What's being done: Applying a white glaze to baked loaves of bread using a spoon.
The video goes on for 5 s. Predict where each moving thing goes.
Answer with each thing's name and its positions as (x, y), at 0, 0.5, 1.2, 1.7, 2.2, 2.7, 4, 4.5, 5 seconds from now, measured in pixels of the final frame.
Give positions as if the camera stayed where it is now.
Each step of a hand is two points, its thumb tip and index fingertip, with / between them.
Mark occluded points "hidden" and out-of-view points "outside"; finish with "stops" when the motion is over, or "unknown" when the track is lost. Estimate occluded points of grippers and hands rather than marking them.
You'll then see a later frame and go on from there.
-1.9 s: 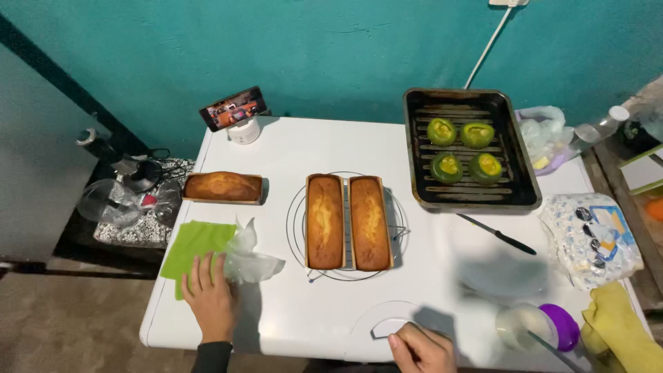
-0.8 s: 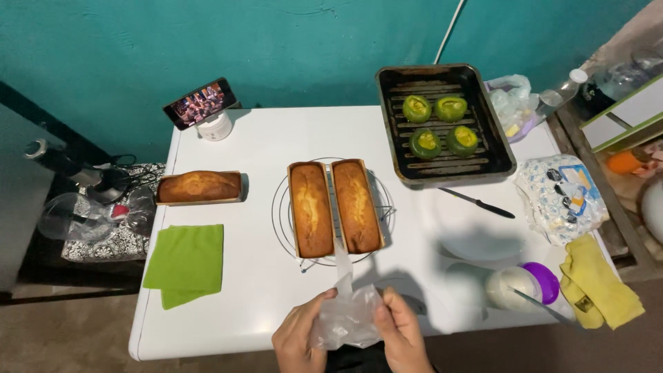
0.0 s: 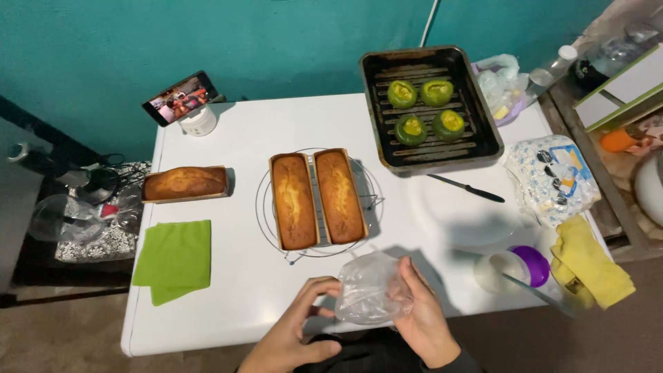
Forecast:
clear plastic bag: (370, 289) (424, 286) (487, 281) (478, 278) (462, 247) (454, 244) (441, 261) (457, 247) (427, 285)
left hand: (340, 334)/(343, 284) (411, 298)/(400, 286) (462, 304)/(464, 309) (464, 303)/(470, 287) (472, 273)/(471, 268) (456, 268)/(447, 243) (453, 246)/(454, 243) (465, 263)/(463, 250) (445, 305)/(439, 286)
right hand: (409, 262)/(401, 268) (453, 267)/(440, 262) (512, 244)/(508, 249) (493, 241)/(493, 249) (496, 273)/(506, 255) (500, 277)/(497, 269) (497, 290)/(494, 284) (484, 297)/(480, 261) (526, 270)/(515, 260)

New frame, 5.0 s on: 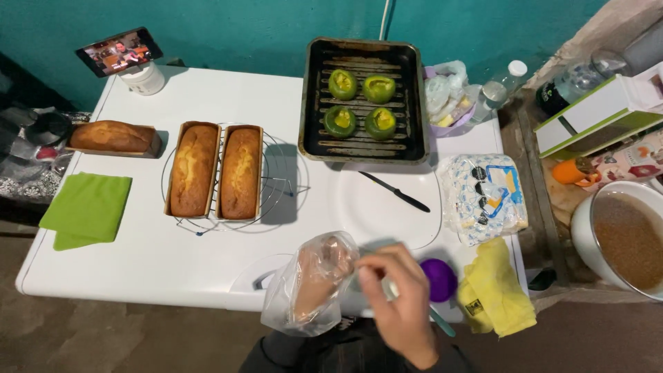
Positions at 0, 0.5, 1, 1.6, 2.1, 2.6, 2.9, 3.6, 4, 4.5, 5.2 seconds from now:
clear plastic bag: (313, 282) (309, 288) (310, 292) (345, 293) (353, 289) (341, 287) (339, 286) (333, 294) (344, 292) (371, 295) (389, 304)
metal spoon with teal handle: (439, 320) (439, 320) (424, 294) (434, 281) (421, 289) (404, 290) (409, 284) (449, 277) (471, 270) (473, 275) (479, 285)
small plastic tub of white glaze: (407, 280) (407, 280) (407, 280) (407, 280) (402, 276) (392, 268) (393, 265) (400, 262) stops
left hand: (319, 303)/(323, 283) (332, 265)/(321, 260) (342, 284)/(329, 268) (365, 291)/(372, 272) (375, 289)/(377, 265) (365, 283)/(360, 265) (359, 284)/(359, 259) (354, 281)/(348, 267) (370, 279)/(364, 265) (411, 285)/(401, 254) (431, 311)/(432, 274)
right hand: (357, 274)/(355, 263) (356, 278)/(352, 273) (424, 307)/(439, 308) (443, 313)/(432, 295) (420, 308)/(418, 301) (413, 304)/(405, 301) (418, 301)/(411, 296) (456, 295)/(451, 288) (484, 286)/(475, 281) (481, 282)/(471, 277) (485, 293)/(477, 279)

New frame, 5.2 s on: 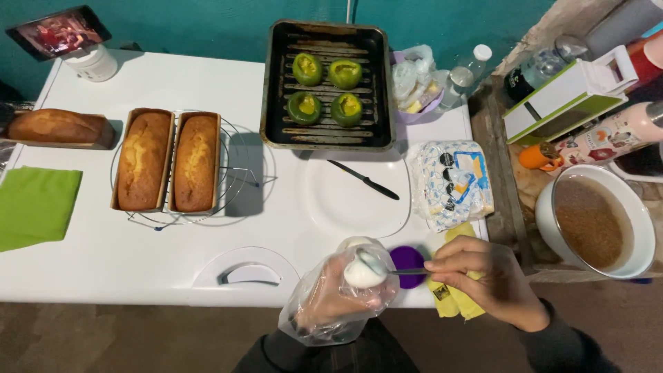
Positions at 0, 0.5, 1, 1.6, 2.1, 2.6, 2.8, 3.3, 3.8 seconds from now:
clear plastic bag: (338, 293) (326, 289) (324, 281) (324, 280) (322, 285) (319, 283) (317, 280) (314, 278) (281, 273)
metal spoon with teal handle: (402, 271) (407, 261) (391, 260) (395, 269) (392, 252) (389, 261) (383, 260) (384, 247) (368, 269)
left hand: (378, 298)/(383, 261) (358, 304)/(374, 262) (372, 289)/(368, 245) (357, 270)/(359, 250) (357, 274)/(358, 237) (351, 280)/(357, 239) (350, 278)/(358, 234) (348, 273)/(351, 234) (291, 260)/(299, 249)
right hand: (435, 278)/(428, 264) (451, 266)/(444, 252) (432, 271)/(426, 262) (443, 270)/(429, 288) (431, 262)/(433, 272) (411, 282)/(415, 276) (406, 281)/(404, 284) (413, 264)/(396, 283) (381, 281)/(381, 274)

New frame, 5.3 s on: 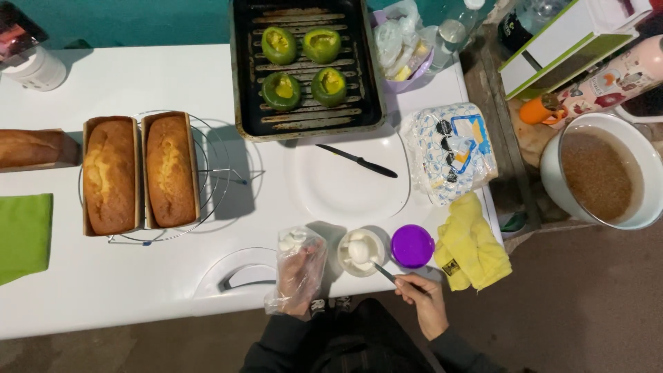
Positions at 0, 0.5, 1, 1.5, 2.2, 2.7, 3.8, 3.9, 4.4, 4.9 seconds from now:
clear plastic bag: (298, 269) (286, 270) (316, 275) (338, 285) (334, 287) (329, 287) (333, 288) (333, 279) (335, 284) (336, 279)
metal spoon with teal handle: (381, 269) (418, 266) (425, 271) (408, 284) (397, 304) (398, 291) (406, 290) (400, 281) (412, 285) (407, 282)
left hand: (300, 253)/(305, 241) (310, 262)/(305, 231) (350, 279)/(346, 236) (366, 304)/(369, 243) (367, 310)/(365, 248) (371, 324)/(362, 249) (387, 293)/(363, 231) (384, 297)/(363, 236) (386, 297)/(364, 233) (384, 285)/(362, 230)
right hand: (401, 281)/(394, 279) (452, 279)/(444, 276) (469, 283)/(457, 279) (452, 299)/(453, 283) (438, 311)/(439, 304) (444, 305)/(450, 297) (473, 307)/(472, 308) (471, 307)/(450, 292) (467, 308)/(471, 301) (452, 305)/(455, 291)

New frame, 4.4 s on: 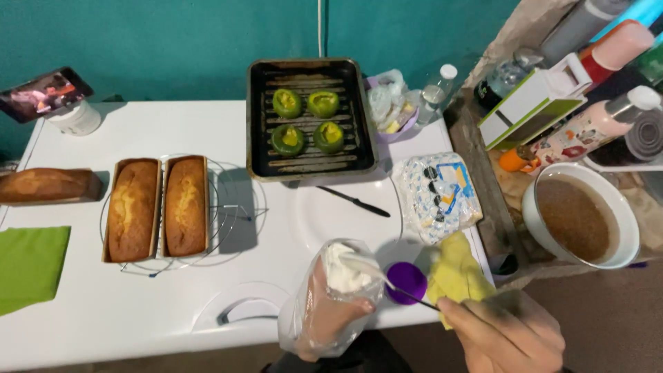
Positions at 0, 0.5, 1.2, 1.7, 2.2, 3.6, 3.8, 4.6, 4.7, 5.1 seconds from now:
clear plastic bag: (331, 295) (333, 294) (330, 289) (289, 305) (303, 310) (283, 306) (293, 305) (318, 311) stops
metal spoon with teal handle: (399, 289) (395, 286) (397, 261) (378, 295) (361, 303) (421, 292) (428, 294) (387, 306) (388, 313) (393, 309)
left hand: (378, 305)/(357, 250) (376, 298)/(356, 249) (374, 292)/(352, 240) (307, 304)/(302, 270) (305, 337)/(307, 314) (313, 307)/(298, 267) (331, 308)/(313, 262) (367, 314)/(346, 263) (372, 310)/(347, 261) (368, 315)/(345, 257)
right hand: (448, 310)/(449, 298) (435, 306)/(435, 290) (429, 277)/(431, 298) (399, 310)/(397, 302) (372, 313)/(371, 308) (460, 308)/(450, 299) (475, 310)/(465, 298) (427, 324)/(430, 321) (431, 330)/(433, 323) (437, 324)/(446, 319)

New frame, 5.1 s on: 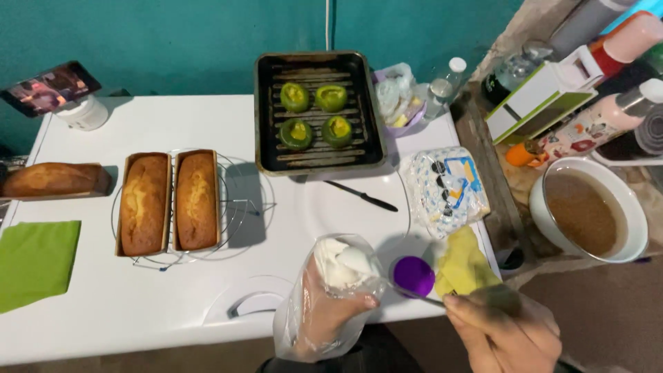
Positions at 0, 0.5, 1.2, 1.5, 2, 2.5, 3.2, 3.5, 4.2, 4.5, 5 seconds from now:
clear plastic bag: (328, 294) (325, 295) (327, 287) (328, 295) (326, 292) (327, 295) (324, 293) (286, 297) (319, 318) (323, 324) (337, 326)
metal spoon with teal handle: (402, 290) (386, 295) (395, 288) (398, 288) (392, 287) (392, 259) (401, 260) (394, 267) (390, 292) (390, 292) hidden
left hand: (377, 297)/(353, 242) (378, 296)/(350, 240) (380, 292)/(348, 238) (380, 293)/(349, 241) (379, 292)/(347, 239) (374, 292)/(343, 242) (368, 292)/(330, 235) (324, 293)/(294, 249) (358, 315)/(328, 263) (363, 326)/(330, 271) (374, 349)/(339, 287)
right hand: (446, 305)/(455, 299) (437, 312)/(444, 304) (443, 307)/(448, 297) (452, 307)/(458, 299) (439, 308)/(439, 294) (435, 280)/(423, 280) (439, 285)/(424, 279) (419, 287)/(416, 268) (377, 298)/(358, 291) (373, 308)/(354, 308) (384, 286)/(370, 283)

